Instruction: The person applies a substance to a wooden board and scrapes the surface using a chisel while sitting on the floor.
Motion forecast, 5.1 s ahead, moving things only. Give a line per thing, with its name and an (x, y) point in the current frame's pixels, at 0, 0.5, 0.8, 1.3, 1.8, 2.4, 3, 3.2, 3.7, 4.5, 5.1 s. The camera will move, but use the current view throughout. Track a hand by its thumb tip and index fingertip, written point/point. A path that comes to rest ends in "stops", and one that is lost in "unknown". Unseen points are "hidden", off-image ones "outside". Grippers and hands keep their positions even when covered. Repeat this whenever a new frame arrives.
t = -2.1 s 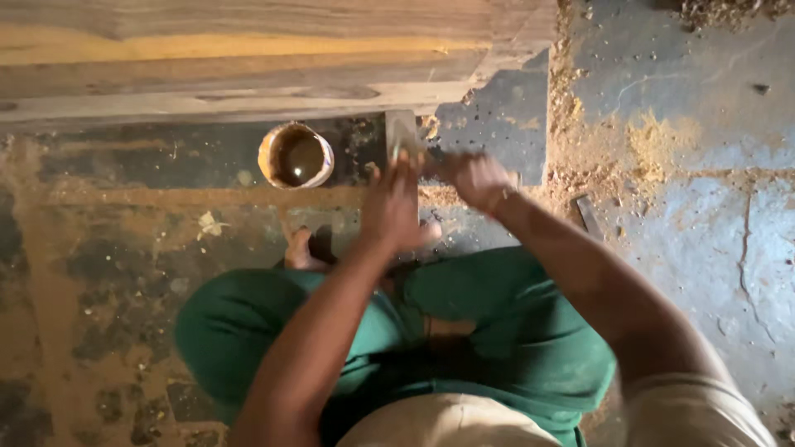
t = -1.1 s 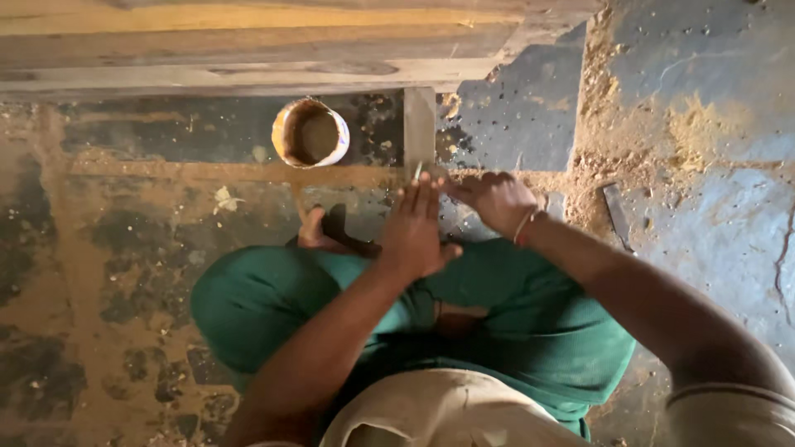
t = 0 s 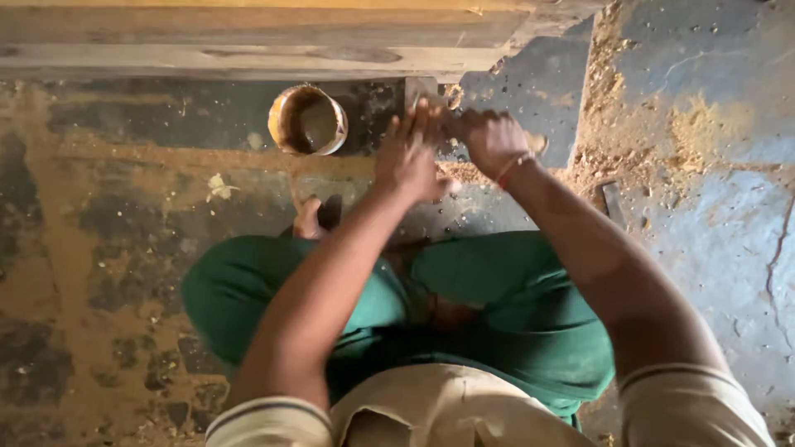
wide chisel with dark wooden handle: (452, 125) (451, 116) (456, 172) (452, 154) (454, 154) (458, 186) (467, 191) (470, 190) (475, 185) (468, 177) (452, 179)
left hand: (451, 187)/(433, 110) (445, 181)/(427, 102) (450, 231)/(434, 149) (447, 215)/(433, 138) (453, 222)/(436, 142) (421, 195)/(413, 179) (410, 159)/(404, 182) (408, 160)/(413, 180) (409, 177)/(415, 174) (404, 160)/(390, 144) (387, 149)/(378, 141)
right hand: (470, 137)/(448, 124) (465, 125)/(443, 114) (471, 168)/(445, 152) (472, 160)/(446, 142) (475, 164)/(453, 150) (458, 198)/(447, 189) (489, 209)/(494, 189) (488, 207)/(493, 184) (493, 203)/(497, 181) (498, 192)/(500, 172) (487, 194)/(490, 173)

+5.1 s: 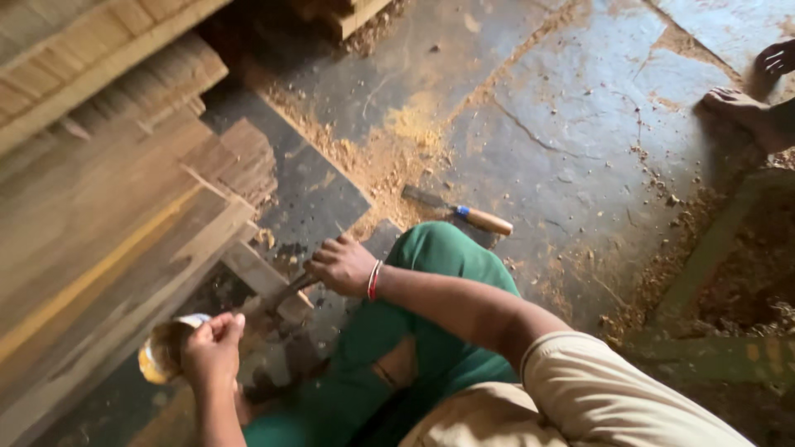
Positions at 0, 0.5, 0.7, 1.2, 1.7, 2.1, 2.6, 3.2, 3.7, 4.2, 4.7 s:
wide chisel with dark wooden handle: (288, 291) (289, 261) (286, 263) (299, 262) (287, 265) (297, 261) (272, 238) (293, 258) (299, 266) (285, 239) (275, 229)
left hand: (240, 314)/(233, 315) (195, 329)/(189, 324) (197, 339)/(189, 336) (187, 343)/(188, 340) (321, 299)/(277, 278) (311, 262)/(302, 259) (297, 240)/(288, 243) (314, 246)/(302, 253) (322, 262)/(303, 257) (294, 234)/(278, 235) (299, 230)/(287, 235)
right hand: (321, 276)/(307, 265) (322, 261)/(313, 243) (323, 264)/(315, 245) (322, 264)/(311, 253) (310, 255)/(307, 248) (305, 268)/(290, 254) (276, 246)/(273, 244) (291, 258)/(287, 258) (285, 264)/(282, 263) (278, 237)/(272, 236) (283, 233)/(292, 223)

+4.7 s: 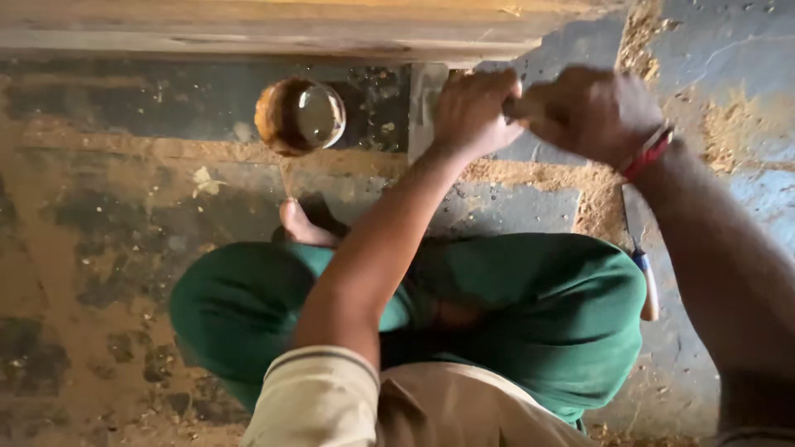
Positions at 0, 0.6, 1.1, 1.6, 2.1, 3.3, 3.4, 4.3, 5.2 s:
wide chisel with dark wooden handle: (512, 108) (514, 134) (523, 146) (510, 146) (503, 221) (484, 216) (489, 218) (475, 222) (601, 23)
left hand: (522, 130)/(509, 123) (535, 140)/(515, 128) (529, 144)/(518, 135) (498, 163)/(504, 110) (440, 229)/(440, 198) (418, 199)/(418, 202) (417, 211)/(421, 206) (423, 207)/(419, 210) (417, 184)/(413, 166)
right hand: (525, 132)/(538, 126) (524, 148)/(517, 138) (530, 168)/(522, 155) (553, 179)/(561, 150) (532, 258)/(552, 224) (500, 244)/(516, 209) (505, 241)/(518, 205) (495, 244)/(486, 218) (573, 66)/(599, 59)

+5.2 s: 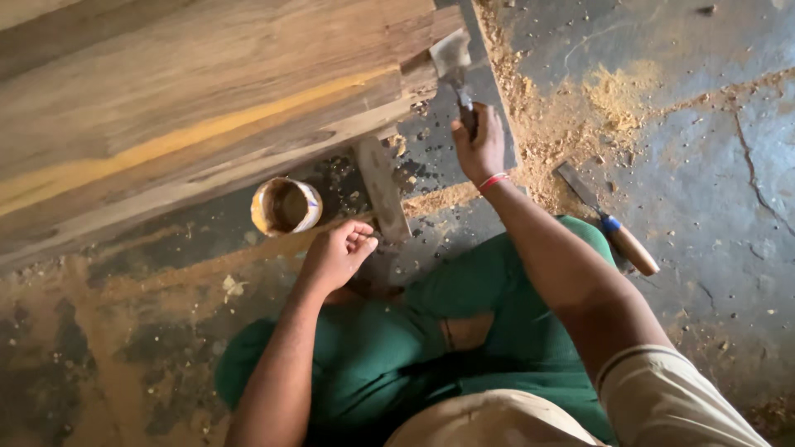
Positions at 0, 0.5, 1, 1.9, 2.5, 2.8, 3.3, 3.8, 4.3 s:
wide chisel with dark wooden handle: (461, 93) (458, 101) (461, 114) (461, 114) (461, 114) (461, 114) (461, 114) (461, 114) (491, 56)
long chisel with blue collar and light wooden handle: (605, 219) (605, 219) (603, 222) (744, 277) (433, 358) (377, 296) (343, 250) (353, 253) (355, 215)
left hand: (374, 243)/(369, 232) (376, 239)/(371, 228) (380, 241)/(375, 229) (332, 241)/(356, 226) (382, 260)/(389, 251) (295, 246)/(308, 235) (235, 240)/(256, 218) (258, 239)/(279, 221) (261, 207)/(282, 198)
right hand: (458, 125)/(473, 114) (436, 124)/(460, 104) (603, 190)/(606, 194) (721, 256)/(673, 249) (456, 346)/(456, 318) outside (767, 287)/(675, 277) (469, 173)/(484, 142) (479, 79)/(483, 72)

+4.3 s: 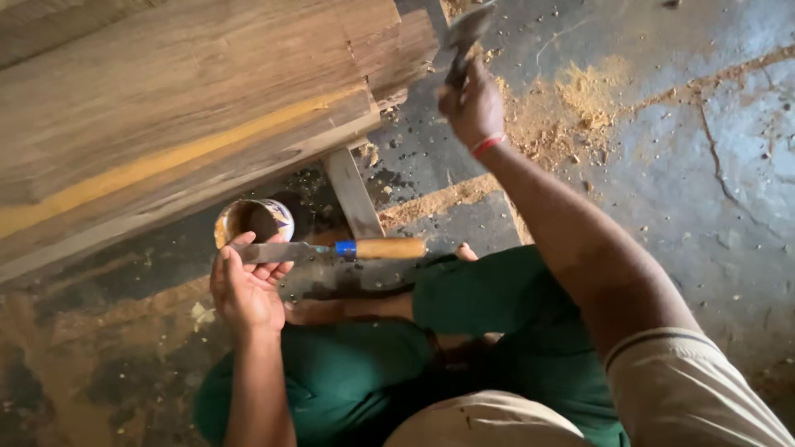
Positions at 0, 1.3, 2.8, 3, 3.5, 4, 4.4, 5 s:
wide chisel with dark wooden handle: (460, 62) (393, 7) stops
long chisel with blue collar and light wooden handle: (329, 250) (316, 238) (379, 215) (387, 222) (371, 191) (396, 223) (372, 216) (362, 220)
left hand: (225, 251)/(249, 236) (220, 235)/(229, 222) (294, 200)/(299, 199) (293, 194)/(300, 194) (302, 170)/(307, 173) unknown
right hand: (449, 86)/(454, 79) outside (424, 216)/(429, 197) (431, 232)/(432, 208) (480, 197)/(473, 164) (434, 207)/(430, 186) (423, 216)/(416, 197) (419, 220)/(413, 199)

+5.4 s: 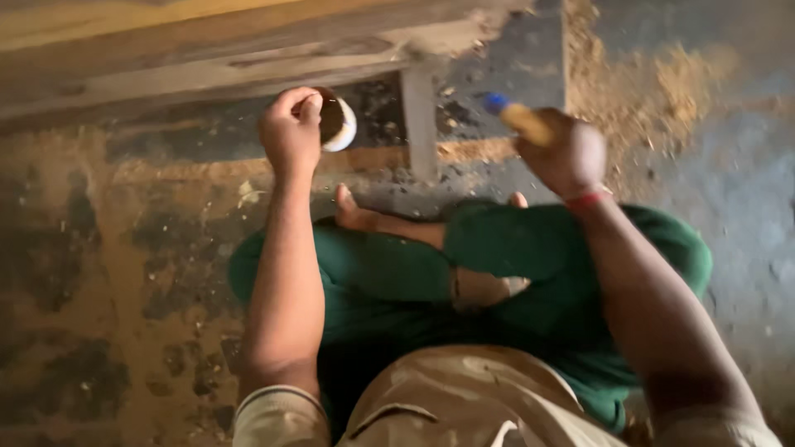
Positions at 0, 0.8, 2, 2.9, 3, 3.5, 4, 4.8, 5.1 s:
long chisel with blue collar and light wooden handle: (487, 99) outside (633, 58) (514, 112) (521, 111) outside (520, 107) (480, 120) (480, 120)
left hand: (319, 101)/(316, 99) (329, 110)/(319, 108) (399, 123)/(402, 96) (329, 91)/(322, 94) (335, 93)/(327, 94) (430, 105)/(425, 65) (388, 66)/(415, 42) (404, 87)/(404, 87) (407, 95)/(404, 94)
right hand: (519, 140)/(533, 117) outside (579, 139)/(594, 131) (543, 164)/(564, 140) (546, 167)/(566, 142) (740, 155)/(760, 142) (561, 158)/(575, 134) (537, 159)/(549, 133) (534, 158)/(545, 131)

